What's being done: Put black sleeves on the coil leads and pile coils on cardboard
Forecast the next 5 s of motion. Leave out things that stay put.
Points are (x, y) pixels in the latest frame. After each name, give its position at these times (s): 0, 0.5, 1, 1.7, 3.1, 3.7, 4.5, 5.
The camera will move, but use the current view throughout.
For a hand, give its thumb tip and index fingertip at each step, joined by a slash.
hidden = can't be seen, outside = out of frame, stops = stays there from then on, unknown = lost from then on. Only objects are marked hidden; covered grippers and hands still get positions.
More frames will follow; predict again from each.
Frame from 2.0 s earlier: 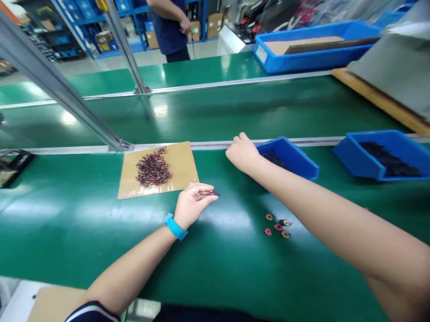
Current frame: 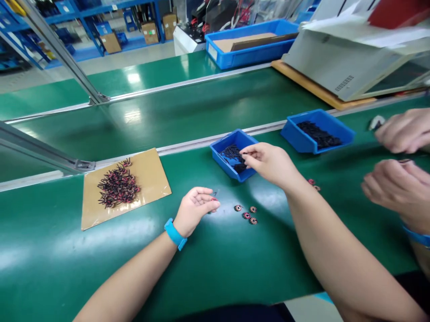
red wire-wound ring coil: (214, 199) (214, 198) (211, 197) (212, 196) (211, 193) stops
thin black sleeves: (242, 157) (219, 184) (222, 183) (218, 187) (216, 186) (214, 187) (216, 184) (217, 184)
left hand: (220, 203)/(213, 194) (220, 202)/(211, 198) (218, 201)/(209, 197) (218, 200)/(209, 196) (215, 196)/(207, 194) (213, 195)/(205, 195) (209, 192)/(205, 192) (210, 192)/(205, 192)
right hand: (244, 157)/(240, 154) (219, 183)/(221, 182) (221, 184)/(221, 183) (219, 186)/(217, 186) (220, 183)/(218, 186) (217, 184)/(216, 191) (222, 181)/(218, 184) (221, 181)/(218, 185)

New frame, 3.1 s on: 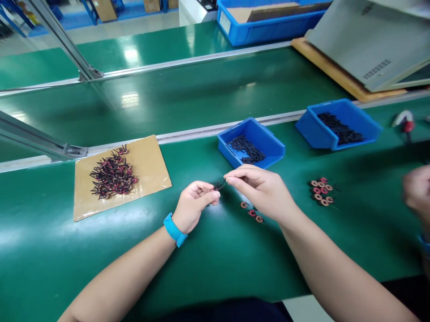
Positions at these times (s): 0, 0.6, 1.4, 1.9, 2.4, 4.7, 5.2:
right hand: (228, 179)/(225, 182) (225, 180)/(222, 187) (230, 176)/(225, 179) (230, 177)/(225, 181) (219, 187)/(215, 189) unknown

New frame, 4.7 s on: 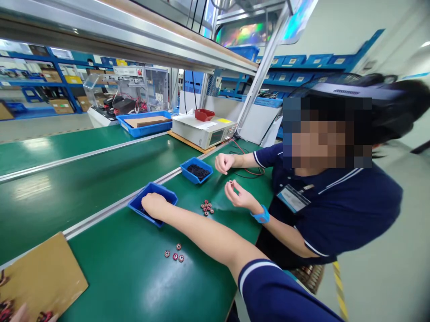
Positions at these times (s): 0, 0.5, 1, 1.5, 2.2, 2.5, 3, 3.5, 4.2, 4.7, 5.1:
red wire-wound ring coil: (167, 254) (167, 254) (167, 254) (169, 255) (138, 256) (136, 256) (137, 255) (137, 252) (134, 257) stops
thin black sleeves: hidden hidden (152, 201) (159, 208) (145, 235) (145, 236) (145, 236) (139, 245) stops

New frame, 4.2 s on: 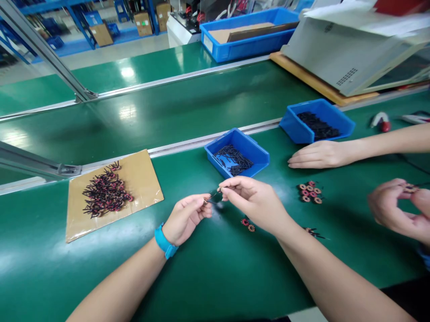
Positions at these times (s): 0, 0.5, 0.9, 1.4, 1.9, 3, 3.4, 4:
right hand: (224, 190)/(219, 188) (222, 192)/(217, 190) (222, 192)/(217, 190) (221, 193)/(216, 190) (221, 192)/(218, 189) (219, 194)/(214, 191) (220, 198)/(214, 191) (224, 198)/(214, 186)

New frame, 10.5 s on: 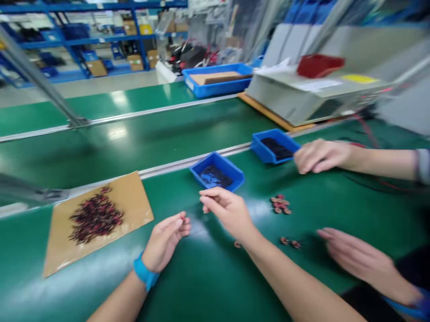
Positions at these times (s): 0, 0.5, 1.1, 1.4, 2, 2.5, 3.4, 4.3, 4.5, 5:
thin black sleeves: (201, 194) (192, 205) (189, 212) (188, 212) (189, 213) (189, 214) (187, 217) stops
right hand: (200, 200)/(197, 197) (192, 207)/(191, 203) (191, 208)/(190, 204) (188, 212)/(188, 207) (191, 212)/(189, 207) (190, 212)/(189, 208) (186, 218)/(188, 218) (184, 219)/(189, 223) (184, 221)/(188, 224) (186, 222)/(188, 223)

